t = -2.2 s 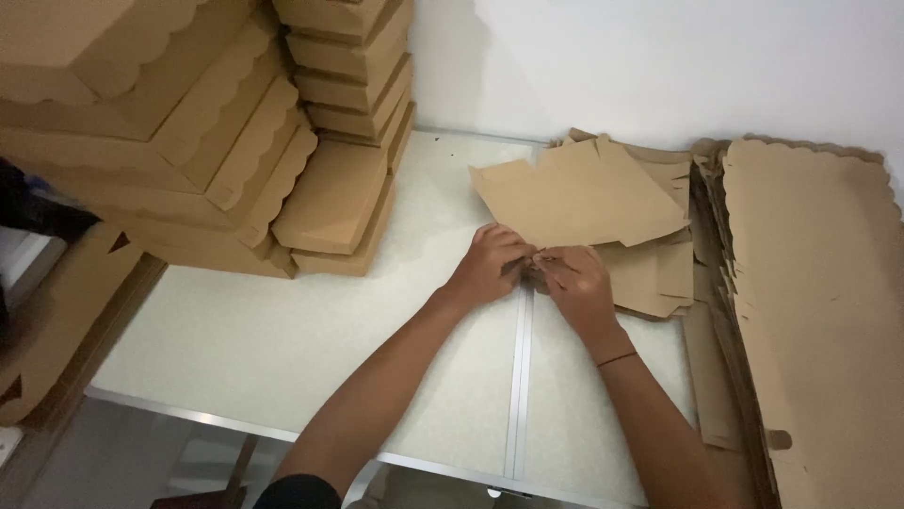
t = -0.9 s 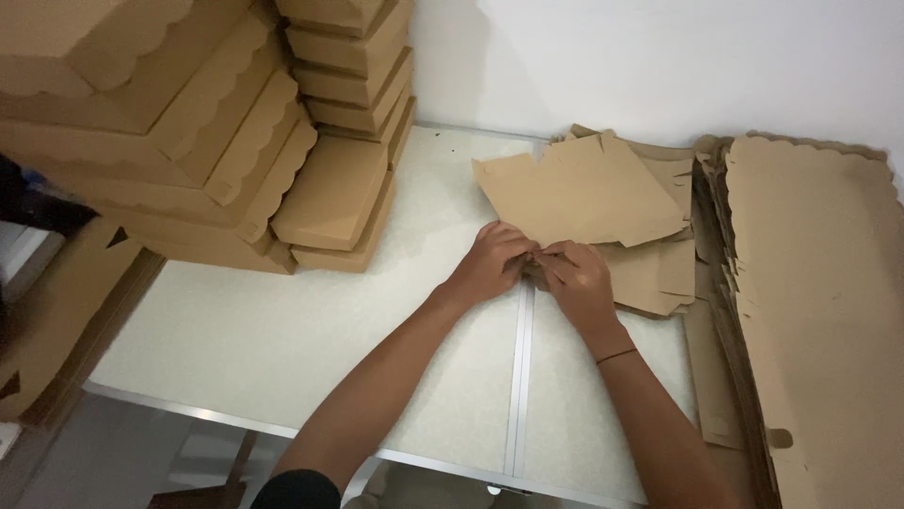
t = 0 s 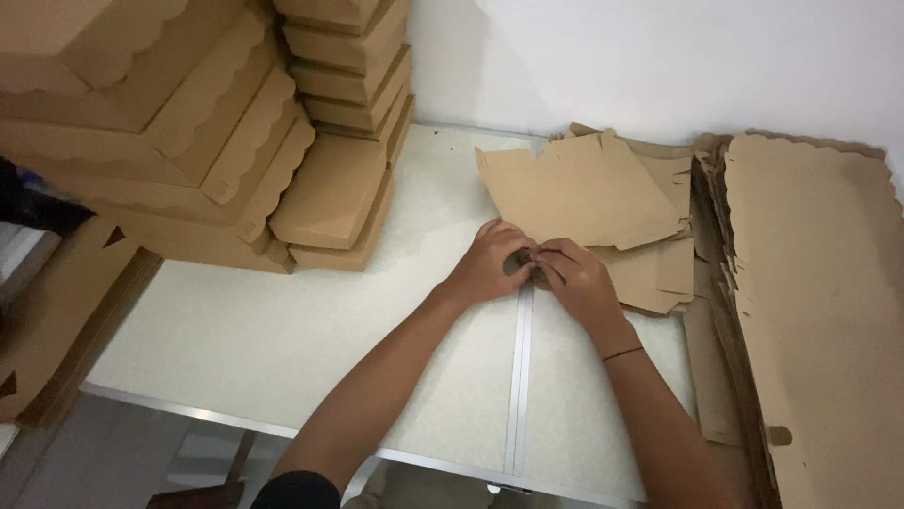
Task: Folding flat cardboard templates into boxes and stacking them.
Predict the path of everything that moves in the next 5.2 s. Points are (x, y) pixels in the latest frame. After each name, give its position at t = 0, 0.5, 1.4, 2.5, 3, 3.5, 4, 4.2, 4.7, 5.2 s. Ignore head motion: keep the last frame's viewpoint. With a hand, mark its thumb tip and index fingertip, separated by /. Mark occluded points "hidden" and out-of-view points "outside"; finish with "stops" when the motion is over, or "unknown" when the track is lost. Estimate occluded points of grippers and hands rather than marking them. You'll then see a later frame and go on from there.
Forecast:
brown cardboard box template: (576, 195) (578, 198) (559, 207) (550, 211) (568, 216) (547, 208) (545, 208) (509, 213) (480, 217) (483, 222)
left hand: (534, 268)/(537, 251) (529, 260)/(534, 246) (498, 281)/(518, 242) (500, 278)/(519, 264) (448, 232)/(453, 189) (480, 224)/(481, 219) (536, 265)/(530, 266) (545, 277)/(547, 266) (531, 263)/(538, 250) (537, 269)/(540, 258)
right hand: (538, 257)/(539, 256) (539, 253)/(545, 257) (506, 289)/(505, 292) (508, 302)/(505, 295) (553, 258)/(565, 277) (609, 231)/(609, 244) (552, 247)/(609, 221) (521, 263)/(585, 217) (535, 256)/(566, 236) (537, 252)/(565, 246)

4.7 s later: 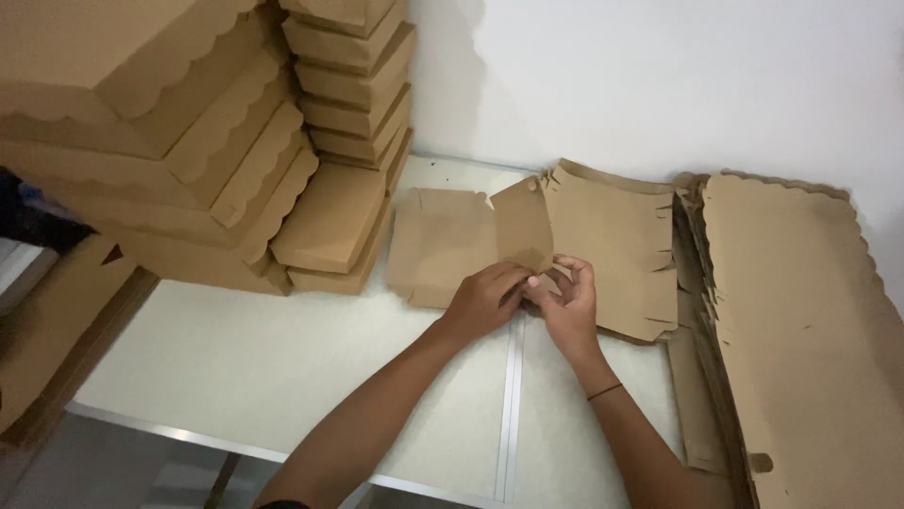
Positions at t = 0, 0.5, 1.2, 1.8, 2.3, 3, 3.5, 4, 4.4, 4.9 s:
brown cardboard box template: (477, 243) (480, 248) (474, 243) (472, 244) (471, 247) (472, 246) (470, 247) (468, 252) (470, 258) (472, 261)
left hand: (525, 288)/(532, 276) (531, 294)/(534, 284) (521, 266)/(524, 264) (527, 275)/(534, 272) (526, 277)/(528, 267) (524, 273)/(530, 270) (526, 278)/(533, 272) (526, 281)/(532, 282) (540, 291)/(545, 293) (543, 300)/(548, 289)
right hand: (529, 282)/(558, 263) (531, 278)/(558, 273) (532, 280)/(535, 280) (532, 277)/(530, 275) (528, 278)/(528, 271) (530, 278)/(538, 276) (529, 278)/(539, 280) (524, 282)/(538, 285) (541, 285)/(551, 273) (551, 295)/(554, 260)

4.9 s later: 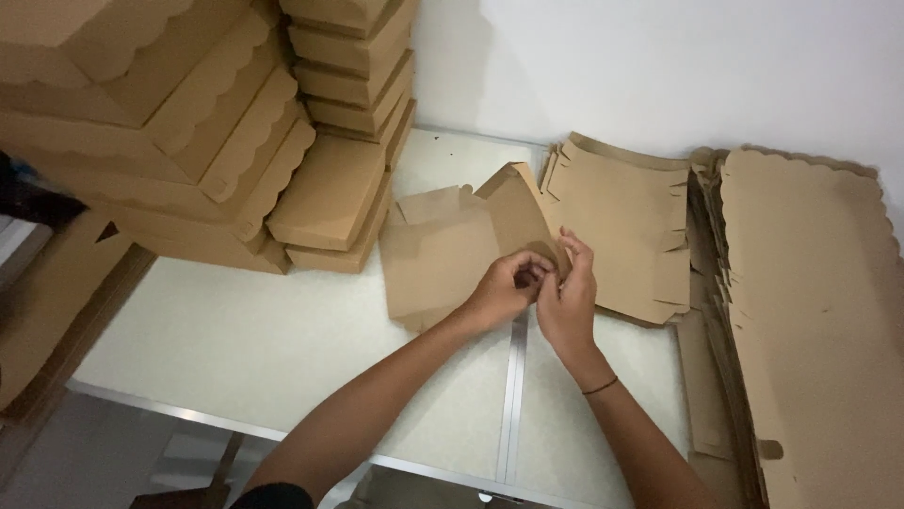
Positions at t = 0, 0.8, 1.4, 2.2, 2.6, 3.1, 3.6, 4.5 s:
brown cardboard box template: (475, 240) (546, 226) (521, 210) (549, 216) (532, 210) (522, 196) (520, 202) (518, 203)
left hand: (548, 281)/(554, 270) (521, 279)/(530, 271) (522, 263)/(529, 258) (530, 254)/(538, 251) (518, 262)/(521, 255) (487, 248)/(496, 243) (492, 261)/(498, 250) (491, 260)/(497, 250)
right hand: (557, 276)/(560, 240) (642, 240)/(674, 241) (535, 269)/(566, 242) (561, 244)/(532, 259) (562, 250)/(550, 257) (577, 243)/(568, 250) (583, 260)/(585, 243) (589, 260)/(585, 251)

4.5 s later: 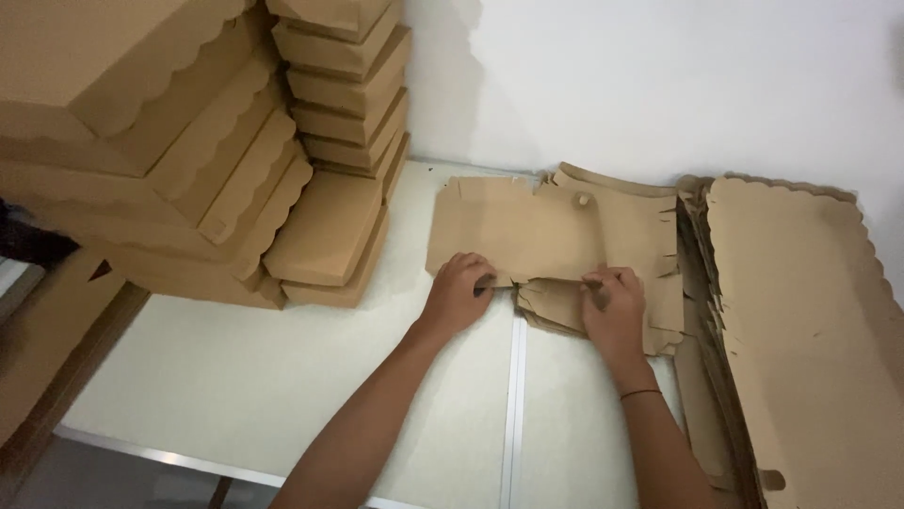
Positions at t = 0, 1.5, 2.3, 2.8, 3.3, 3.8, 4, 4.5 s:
brown cardboard box template: (516, 232) (531, 224) (551, 238) (544, 230) (542, 235) (532, 231) (529, 229) (517, 227)
left hand: (491, 289)/(496, 278) (499, 265)/(502, 268) (516, 281)/(520, 281) (514, 285)/(518, 275) (510, 278)/(513, 271) (529, 289)/(533, 277) (528, 286)/(532, 273) (531, 288)/(542, 276)
right hand: (587, 287)/(583, 278) (538, 282)/(523, 296) (547, 283)/(531, 291) (547, 280)/(544, 282) (558, 277)/(549, 291) (555, 280)/(563, 276) (550, 281)/(563, 274) (541, 288)/(555, 274)

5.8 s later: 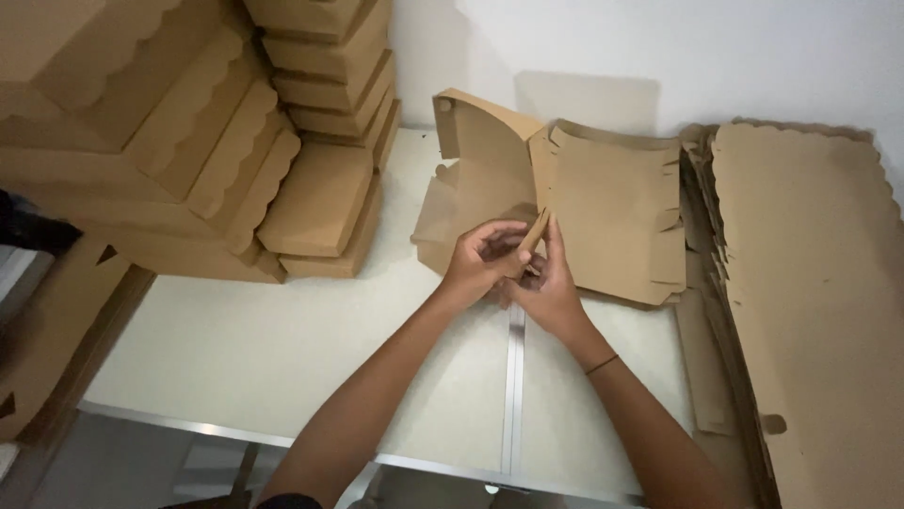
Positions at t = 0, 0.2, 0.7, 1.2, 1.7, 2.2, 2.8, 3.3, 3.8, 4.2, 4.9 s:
brown cardboard box template: (487, 187) (481, 190) (483, 171) (483, 175) (491, 177) (492, 171) (489, 174) (490, 174) (480, 178) (494, 182) (527, 182)
left hand: (532, 257)/(527, 227) (535, 272)/(538, 233) (504, 227)/(502, 213) (506, 235)/(509, 228) (517, 242)/(520, 238) (513, 237)/(514, 234) (516, 243)/(517, 243) (518, 243)/(514, 247) (513, 244)/(509, 252) (526, 262)/(539, 226) (478, 246)/(482, 241)
right hand: (493, 280)/(554, 214) (489, 298)/(549, 216) (509, 273)/(516, 256) (518, 261)/(518, 260) (526, 253)/(529, 264) (528, 247)/(524, 254) (531, 247)/(531, 254) (515, 262)/(526, 253) (520, 259)/(519, 263) (534, 247)/(540, 225) (578, 232)/(594, 206)

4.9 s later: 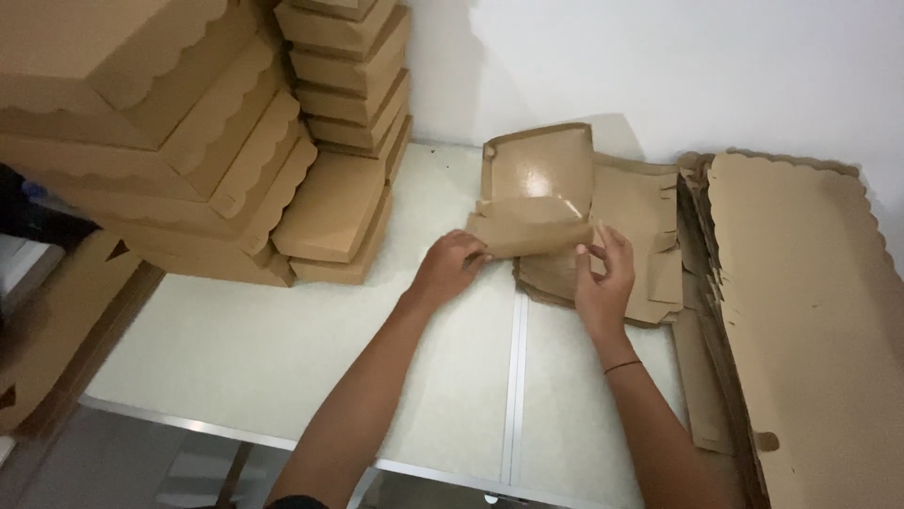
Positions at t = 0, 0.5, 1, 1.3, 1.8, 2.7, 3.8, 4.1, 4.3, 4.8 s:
brown cardboard box template: (535, 198) (493, 216) (470, 231) (470, 233) (469, 231) (479, 232) stops
left hand: (485, 258)/(488, 253) (527, 251)/(528, 252) (517, 247)/(519, 241) (533, 289)/(549, 252) (516, 250)/(518, 241) (519, 252)/(524, 250) (529, 259)/(530, 255) (529, 257)/(529, 257) (529, 260)/(531, 257) (534, 261)/(535, 243)
right hand: (583, 248)/(599, 224) (504, 287)/(547, 230) (516, 276)/(537, 257) (542, 264)/(552, 251) (552, 259)/(550, 245) (542, 263)/(554, 244) (544, 264)/(552, 250) (538, 265)/(552, 258) (537, 266)/(552, 258) (501, 287)/(558, 232)

